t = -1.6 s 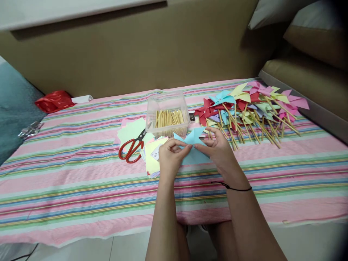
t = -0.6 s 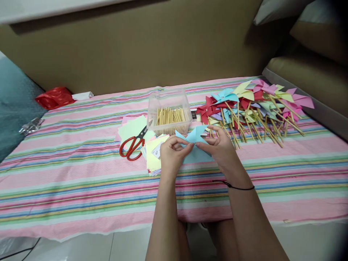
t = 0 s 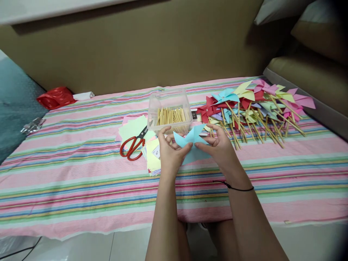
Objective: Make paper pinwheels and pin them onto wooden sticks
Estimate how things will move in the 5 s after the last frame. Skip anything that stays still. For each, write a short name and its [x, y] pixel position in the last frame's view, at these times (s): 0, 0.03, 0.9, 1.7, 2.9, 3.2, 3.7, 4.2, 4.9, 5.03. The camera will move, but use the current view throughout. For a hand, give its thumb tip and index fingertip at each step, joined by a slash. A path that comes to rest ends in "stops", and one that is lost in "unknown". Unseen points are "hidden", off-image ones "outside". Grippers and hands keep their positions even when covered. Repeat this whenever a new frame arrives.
light blue paper pinwheel: [193, 141] [193, 141] [198, 158] [188, 140] [187, 140] [189, 139] [189, 142] stops
left hand: [194, 143]/[172, 130] [194, 143]/[172, 129] [198, 159]/[190, 144] [188, 141]/[173, 135] [190, 140]/[174, 135] [191, 141]/[174, 136] stops
right hand: [195, 142]/[205, 124] [195, 142]/[205, 125] [198, 157]/[199, 137] [199, 135]/[201, 131] [192, 142]/[192, 137] [194, 141]/[195, 139] [203, 135]/[202, 136] [194, 143]/[204, 139] [197, 140]/[197, 140] [196, 144]/[197, 140]

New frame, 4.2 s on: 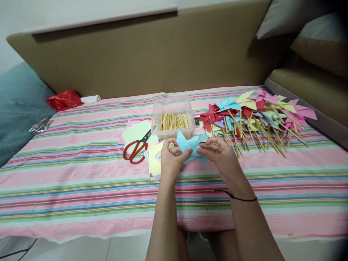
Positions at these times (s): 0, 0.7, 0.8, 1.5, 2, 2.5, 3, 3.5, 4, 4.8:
light blue paper pinwheel: [193, 147] [191, 148] [191, 148] [194, 149] [194, 149] [195, 148] [195, 149] [196, 149] [195, 152] [176, 144]
left hand: [195, 148]/[178, 142] [193, 148]/[176, 143] [194, 149]/[177, 143] [196, 150]/[179, 143] [196, 150]/[181, 143] [197, 150]/[181, 142] [198, 150]/[182, 141] [197, 150]/[183, 142] [198, 153]/[181, 143] [176, 144]/[159, 140]
right hand: [198, 149]/[207, 145] [201, 147]/[200, 146] [199, 151]/[200, 147] [197, 150]/[205, 143] [196, 148]/[207, 140] [197, 149]/[211, 138] [196, 150]/[210, 138] [197, 150]/[210, 139] [195, 152]/[208, 140] [203, 148]/[200, 151]

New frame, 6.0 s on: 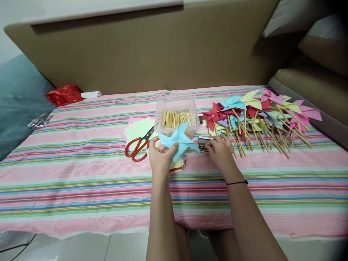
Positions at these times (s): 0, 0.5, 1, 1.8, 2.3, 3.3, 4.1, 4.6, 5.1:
light blue paper pinwheel: [179, 141] [179, 142] [179, 141] [180, 141] [179, 141] [176, 141] [187, 143] [189, 144] [189, 144]
left hand: [180, 142]/[162, 138] [180, 142]/[163, 137] [181, 142]/[163, 136] [180, 142]/[163, 136] [180, 142]/[162, 136] [178, 141]/[161, 136] [187, 144]/[172, 138] [193, 145]/[176, 137] [194, 145]/[176, 138]

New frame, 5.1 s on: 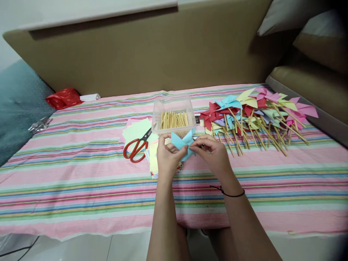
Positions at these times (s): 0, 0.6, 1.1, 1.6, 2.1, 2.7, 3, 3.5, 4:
left hand: [189, 146]/[173, 139] [190, 147]/[183, 149] [190, 147]/[184, 151] [189, 146]/[183, 149] [190, 147]/[174, 137] [190, 148]/[174, 137] [191, 146]/[173, 136] [190, 145]/[175, 137] [191, 145]/[176, 135]
right hand: [191, 147]/[191, 147] [191, 147]/[191, 149] [191, 148]/[192, 149] [191, 146]/[191, 148] [192, 146]/[192, 148] [192, 146]/[193, 147] [191, 146]/[202, 138] [192, 146]/[203, 137] [193, 145]/[206, 136]

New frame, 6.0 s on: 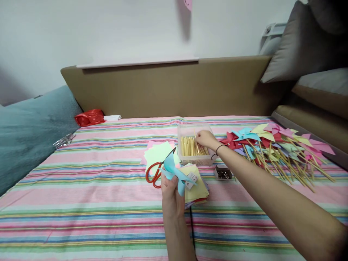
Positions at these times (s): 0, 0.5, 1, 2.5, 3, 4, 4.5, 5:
light blue paper pinwheel: [175, 173] [194, 171] [204, 173] [208, 190] [209, 190] [211, 193] [211, 194] [212, 189]
wooden stick: hidden [221, 168] [223, 180] [226, 187] [226, 187] [229, 191] [228, 192] [229, 189]
left hand: [176, 174]/[170, 164] [198, 172]/[186, 161] [210, 173]/[195, 159] [208, 171]/[198, 161] [212, 171]/[198, 158] [211, 173]/[200, 161] [209, 174]/[199, 162] [215, 175]/[200, 163]
right hand: [194, 140]/[195, 143] [229, 177]/[226, 182] [235, 185]/[228, 193] [235, 186]/[230, 195] [237, 186]/[230, 193] [237, 193]/[233, 196] [237, 193]/[233, 197] [237, 190]/[234, 195]

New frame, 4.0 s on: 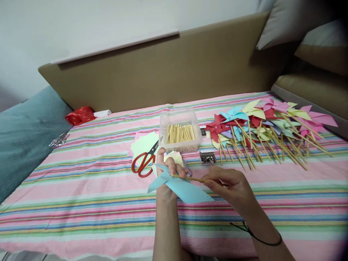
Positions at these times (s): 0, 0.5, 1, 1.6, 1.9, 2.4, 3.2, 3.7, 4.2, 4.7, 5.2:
light blue paper pinwheel: [174, 183] [174, 184] [176, 179] [174, 150] [180, 148] [186, 140] [181, 140] [252, 104] [244, 111] [247, 112] [247, 112]
wooden stick: [195, 180] [195, 181] [196, 177] [192, 169] [198, 165] [200, 160] [195, 161] [253, 132] [259, 127] [257, 130] [257, 130]
metal thumbtack: hidden hidden hidden hidden [180, 148] [186, 140] [181, 140] [252, 103] [245, 109] stops
left hand: [169, 164]/[165, 152] [168, 166]/[164, 152] [174, 166]/[166, 153] [172, 151]/[158, 152] [163, 150]/[162, 153] [186, 155]/[186, 157] [180, 152]/[178, 154] [161, 152]/[159, 153] [151, 154]/[149, 155] [156, 156]/[152, 157] [177, 165]/[170, 161]
right hand: [203, 181]/[200, 184] [204, 181]/[199, 185] [204, 178]/[201, 183] [201, 179]/[200, 183] [206, 175]/[204, 176] [206, 172]/[206, 172] [201, 173]/[201, 178] [253, 145]/[249, 145] [263, 134]/[263, 139] [271, 141]/[270, 140] [184, 169]/[185, 169]

